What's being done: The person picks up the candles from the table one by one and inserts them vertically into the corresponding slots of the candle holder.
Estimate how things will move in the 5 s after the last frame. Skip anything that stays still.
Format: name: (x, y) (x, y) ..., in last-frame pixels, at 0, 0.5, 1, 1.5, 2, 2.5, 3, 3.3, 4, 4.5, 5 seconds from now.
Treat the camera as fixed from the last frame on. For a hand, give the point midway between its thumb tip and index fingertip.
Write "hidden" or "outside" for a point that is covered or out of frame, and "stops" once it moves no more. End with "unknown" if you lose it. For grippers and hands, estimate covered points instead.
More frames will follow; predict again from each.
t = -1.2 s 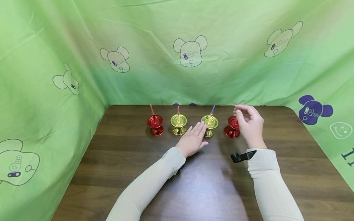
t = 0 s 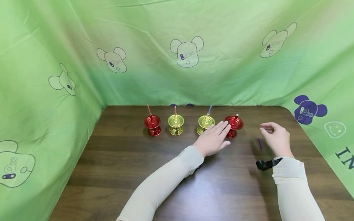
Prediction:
purple candle: (261, 144) (261, 144) (262, 146) (261, 145) (260, 145) (259, 143) (255, 134) (255, 131) (253, 126) (252, 121) (248, 117)
right hand: (270, 126) (272, 134) (269, 140) (268, 140) (268, 140) (266, 135) (263, 130) (266, 128) (263, 122) (263, 116) (261, 112)

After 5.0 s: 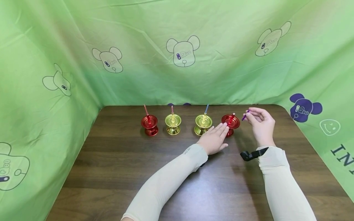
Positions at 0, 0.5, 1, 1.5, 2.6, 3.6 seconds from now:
purple candle: (244, 116) (243, 113) (239, 111) (237, 110) (236, 111) (234, 112)
right hand: (257, 111) (256, 108) (253, 106) (251, 106) (246, 105) (244, 107)

